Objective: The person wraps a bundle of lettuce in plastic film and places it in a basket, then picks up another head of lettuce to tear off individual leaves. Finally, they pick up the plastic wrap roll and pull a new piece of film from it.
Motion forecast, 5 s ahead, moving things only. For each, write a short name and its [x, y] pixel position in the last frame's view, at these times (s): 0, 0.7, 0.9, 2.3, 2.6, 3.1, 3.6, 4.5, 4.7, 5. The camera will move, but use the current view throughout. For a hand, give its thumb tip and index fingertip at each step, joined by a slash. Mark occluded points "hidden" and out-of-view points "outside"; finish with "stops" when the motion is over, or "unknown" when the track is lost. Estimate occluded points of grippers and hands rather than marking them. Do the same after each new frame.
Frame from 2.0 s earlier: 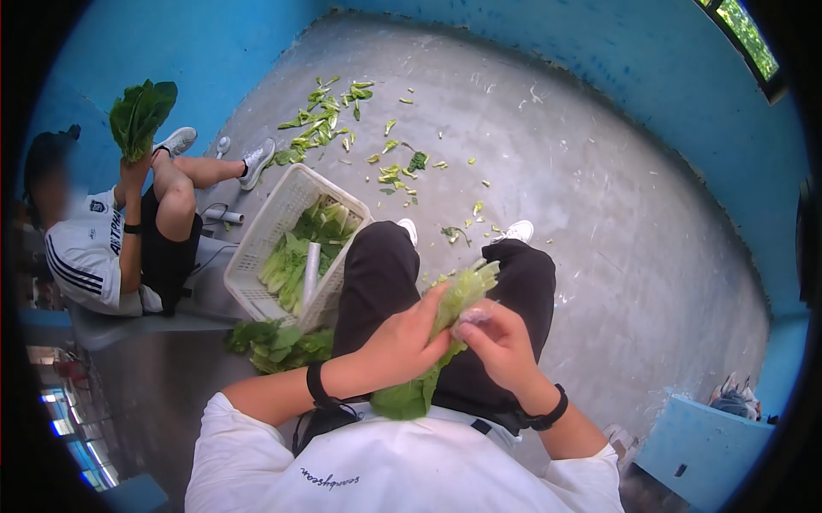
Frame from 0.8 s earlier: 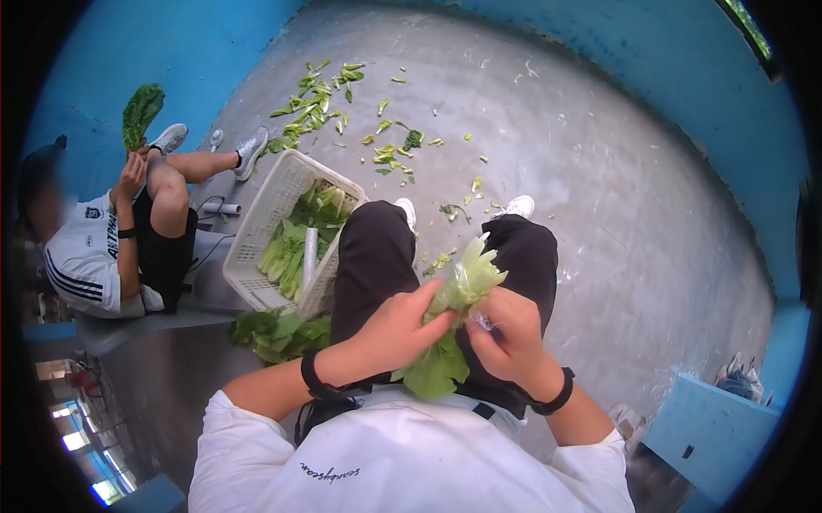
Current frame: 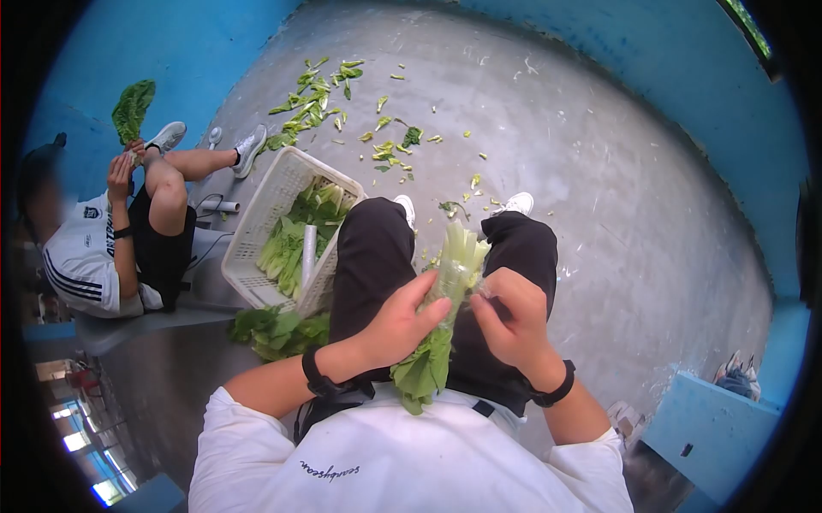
film-wrapped lettuce bundle: [443, 318] [445, 313] [456, 317] [454, 307] [437, 319] [426, 344] [411, 342] [176, 326] [197, 354] [254, 391]
left hand: [446, 301]/[455, 275] [454, 311]/[448, 260] [452, 303]/[451, 256] [451, 299]/[447, 252] [444, 279]/[434, 237] [463, 318]/[472, 270] [453, 357]/[460, 305] [196, 310]/[201, 292] [212, 342]/[218, 333] [268, 384]/[278, 382]
right hand: [477, 298]/[484, 300] [457, 295]/[468, 295] [473, 284]/[479, 285] [467, 286]/[478, 289] [467, 306]/[459, 280] [453, 303]/[447, 229] [466, 301]/[484, 285] [520, 254]/[525, 223] [522, 249]/[526, 222] [518, 245]/[519, 218]

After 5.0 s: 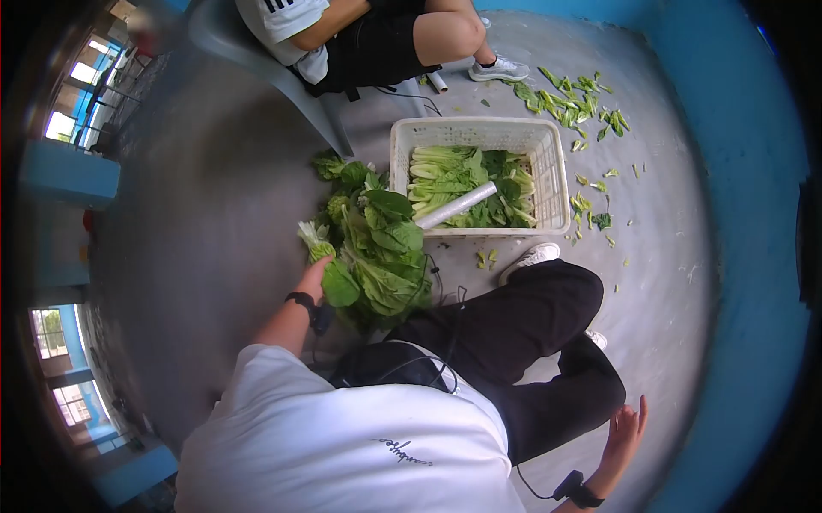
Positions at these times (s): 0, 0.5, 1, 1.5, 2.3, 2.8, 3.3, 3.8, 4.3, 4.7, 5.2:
film-wrapped lettuce bundle: [329, 260] [323, 235] [323, 235] hidden hidden hidden hidden hidden hidden hidden hidden
plastic wrap roll: [456, 205] [456, 205] [456, 205] [456, 205] [474, 198] [469, 200] [471, 208] [496, 179] [505, 194] stops
left hand: [330, 253]/[336, 259] [366, 269]/[358, 265] [360, 231]/[345, 220] [497, 202]/[499, 170] [503, 208]/[501, 193] [487, 191]/[502, 182] [489, 200]/[496, 197] [519, 159]/[520, 153] [448, 212]/[441, 206] [430, 218]/[427, 208] [430, 217]/[422, 206]
right hand: [635, 412]/[643, 395] [633, 418]/[636, 400] [635, 411]/[625, 394] [642, 396]/[636, 384] [653, 388]/[648, 374] [653, 392]/[646, 377] [656, 384]/[648, 368] [656, 382]/[648, 367] [658, 381]/[650, 366] [659, 369]/[649, 356] [659, 351]/[647, 341]

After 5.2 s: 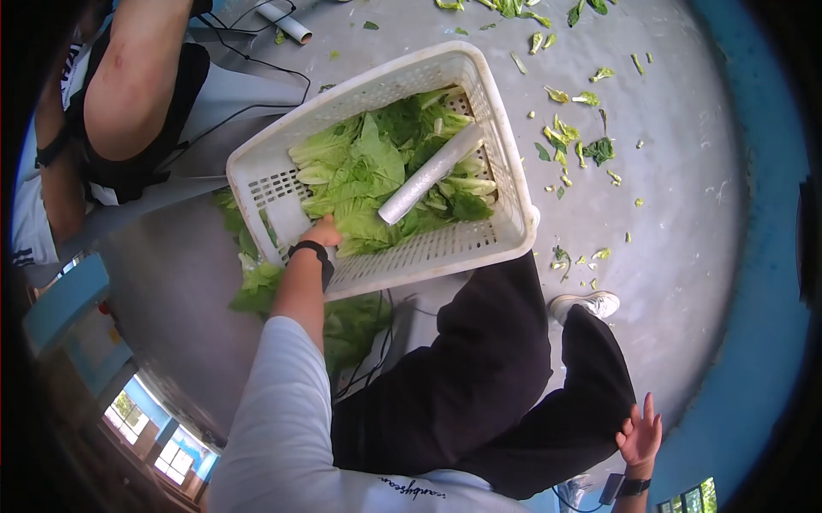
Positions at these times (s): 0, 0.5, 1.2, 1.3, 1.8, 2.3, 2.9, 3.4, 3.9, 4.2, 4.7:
head of lettuce: [357, 232] [359, 233] [362, 222] [351, 218] [338, 250] [636, 443] [563, 482] [539, 461] outside outside outside
left hand: [340, 240]/[329, 219] [344, 242]/[337, 221] [342, 236]/[336, 239] [333, 227]/[327, 231] [293, 243]/[277, 211] [615, 453]/[633, 456] [582, 467]/[588, 457] [566, 462]/[575, 442] outside outside outside
right hand: [660, 414]/[650, 393] [661, 413]/[651, 392] [658, 420]/[652, 398] [656, 426]/[652, 403] [638, 451]/[642, 430] [619, 481]/[622, 469] [585, 494]/[599, 487] [579, 453]/[582, 444] outside outside outside

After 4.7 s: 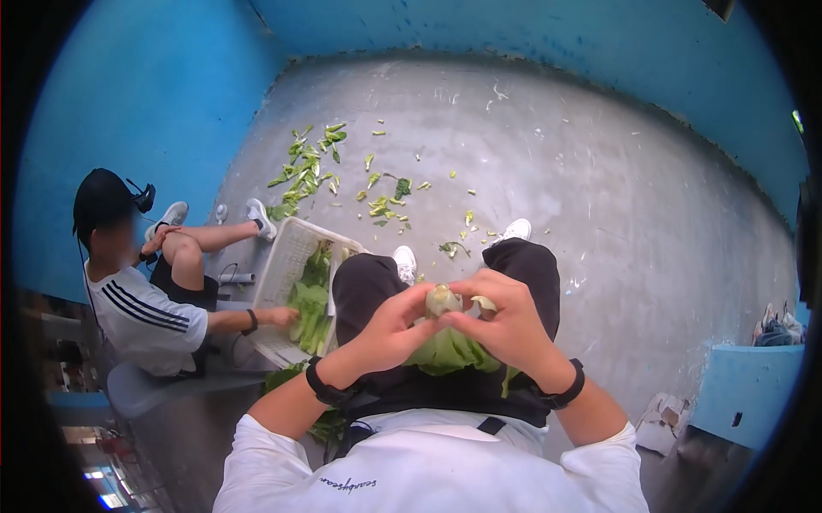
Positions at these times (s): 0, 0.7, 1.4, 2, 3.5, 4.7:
head of lettuce: [439, 327] [355, 308] [386, 347] [365, 353] [360, 331] [361, 352]
bunch of loose lettuce leaves: [498, 336] [509, 331] [436, 340] [432, 350] [424, 354] [433, 348]
left hand: [444, 321]/[451, 299] [366, 305]/[374, 272] [407, 337]/[420, 323] [381, 350]/[382, 332] [382, 335]/[381, 315] [361, 324]/[380, 309]
right hand: [450, 316]/[451, 287] [486, 309]/[488, 301] [408, 331]/[410, 308] [412, 347]/[405, 328] [399, 329]/[400, 315] [415, 321]/[416, 321]

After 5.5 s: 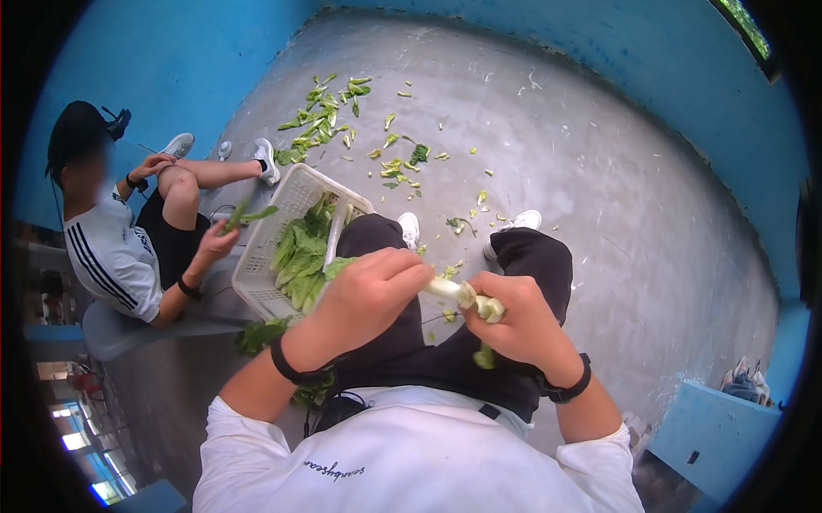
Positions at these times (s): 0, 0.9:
head of lettuce: [405, 280] [425, 294]
bunch of loose lettuce leaves: [488, 328] [514, 323]
left hand: [414, 287]/[427, 274] [443, 277]/[453, 262]
right hand: [469, 319]/[468, 301] [509, 304]/[502, 302]

